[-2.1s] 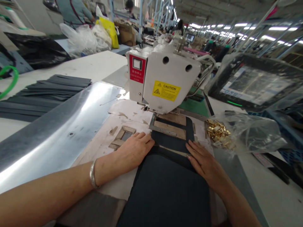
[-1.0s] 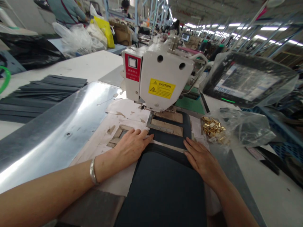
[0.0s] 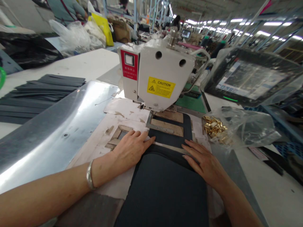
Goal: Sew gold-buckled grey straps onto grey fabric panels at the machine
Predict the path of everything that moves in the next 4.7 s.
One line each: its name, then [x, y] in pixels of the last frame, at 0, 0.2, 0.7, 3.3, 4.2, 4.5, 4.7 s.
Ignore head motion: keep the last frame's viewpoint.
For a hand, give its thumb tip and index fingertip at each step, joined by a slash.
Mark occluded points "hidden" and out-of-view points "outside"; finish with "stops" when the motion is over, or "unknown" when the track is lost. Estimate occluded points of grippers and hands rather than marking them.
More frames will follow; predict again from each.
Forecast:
grey fabric strap: hidden hidden hidden [54, 75] [167, 130] [167, 129] [169, 128]
left hand: [144, 144]/[156, 138] [144, 144]/[155, 138] [142, 142]/[153, 136] [61, 77]/[64, 76] [178, 132]/[179, 129] [177, 134]/[182, 125] [171, 140]/[174, 127]
right hand: [187, 156]/[181, 147] [189, 152]/[182, 144] [190, 146]/[187, 140] [184, 129]/[183, 127] [180, 137]/[175, 134] unknown

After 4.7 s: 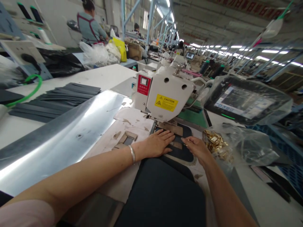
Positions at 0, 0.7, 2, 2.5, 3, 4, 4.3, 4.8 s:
grey fabric strap: [170, 138] [170, 133] [172, 134] [173, 135] [172, 137] [169, 133] [167, 132] [153, 127]
gold buckle: [185, 143] [182, 137] [186, 139] [186, 140] [184, 139] [185, 140] [181, 138] [167, 133]
left hand: [172, 150]/[175, 137] [173, 146]/[175, 134] [173, 146]/[175, 134] [173, 146]/[175, 134] [175, 147]/[180, 139] [159, 140]/[157, 130] [156, 139]/[154, 129] [142, 133]/[140, 124]
right hand: [181, 138]/[184, 143] [179, 135]/[184, 138] [183, 136]/[187, 135] [182, 137]/[186, 137] [182, 137]/[185, 140] [184, 139]/[185, 140] [179, 137]/[180, 139] [166, 132]/[166, 134]

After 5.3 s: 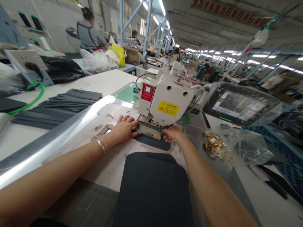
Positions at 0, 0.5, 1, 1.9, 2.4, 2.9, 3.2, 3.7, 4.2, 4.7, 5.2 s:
grey rounded fabric panel: [155, 190] [155, 190] [155, 190] [174, 214] [182, 207] [192, 148] [178, 144] [175, 143] stops
grey fabric strap: [150, 127] [163, 131] [172, 135] hidden hidden hidden hidden hidden hidden hidden hidden
gold buckle: [163, 132] [177, 137] [185, 140] hidden hidden hidden hidden hidden hidden hidden hidden
left hand: [141, 133]/[138, 125] [150, 136]/[150, 130] [157, 139]/[157, 136] [174, 183]/[176, 182] [180, 174]/[177, 166] [158, 158]/[167, 161] [153, 159]/[163, 160] [155, 158]/[163, 158] [155, 157]/[167, 155] stops
right hand: [162, 131]/[164, 133] [176, 135]/[178, 137] [184, 138]/[186, 141] unknown

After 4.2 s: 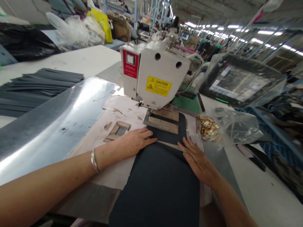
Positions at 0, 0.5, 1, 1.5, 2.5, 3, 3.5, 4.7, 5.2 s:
grey fabric strap: hidden hidden hidden hidden hidden hidden [38, 78] [153, 131] [155, 131]
left hand: [146, 142]/[158, 140] [145, 142]/[160, 140] [146, 142]/[160, 140] [147, 142]/[156, 140] [135, 132]/[142, 129] [46, 84]/[53, 85] [55, 76]/[49, 82] [167, 133]/[165, 132] [169, 133]/[170, 131]
right hand: [184, 154]/[177, 143] [185, 149]/[180, 143] [186, 148]/[182, 146] [186, 138]/[183, 131] unknown

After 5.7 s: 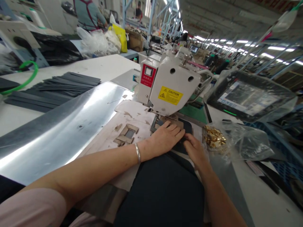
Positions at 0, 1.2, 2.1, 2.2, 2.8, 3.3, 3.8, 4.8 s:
grey fabric strap: [169, 134] [172, 129] [173, 129] stops
left hand: [178, 138]/[182, 133] [173, 139]/[174, 128] stops
right hand: [183, 140]/[179, 137] [180, 130]/[183, 130] [181, 131]/[184, 132] [179, 131]/[183, 133] [182, 130]/[185, 132] [182, 130]/[188, 132] [183, 132]/[189, 131] [183, 132]/[186, 130]

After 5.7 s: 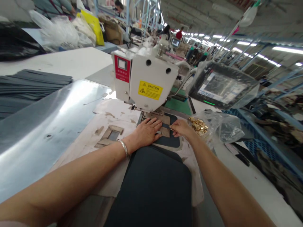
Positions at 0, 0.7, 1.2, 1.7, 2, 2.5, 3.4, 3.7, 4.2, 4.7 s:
grey fabric strap: [160, 125] [159, 125] [157, 124] [156, 124] [158, 124] [146, 121] [139, 116] [147, 118] [157, 121] [156, 123]
gold buckle: [171, 129] [170, 127] [171, 128] [170, 128] [172, 129] [161, 126] [154, 121] [162, 124] [171, 126] [171, 127]
left hand: [161, 135]/[163, 125] [166, 137]/[169, 129] [149, 132]/[151, 125] [145, 131]/[143, 121] [146, 131]/[143, 122] [134, 128]/[131, 120] [128, 123]/[124, 116] [133, 124]/[133, 118] [142, 127]/[142, 123] [156, 174]/[162, 156]
right hand: [167, 128]/[172, 126] [169, 127]/[172, 128] [170, 126]/[172, 128] [170, 126]/[172, 128] [171, 128]/[172, 128] [160, 125]/[160, 126] [153, 120]/[154, 121] [161, 122]/[162, 123] [171, 125]/[172, 126] [171, 127]/[173, 128]

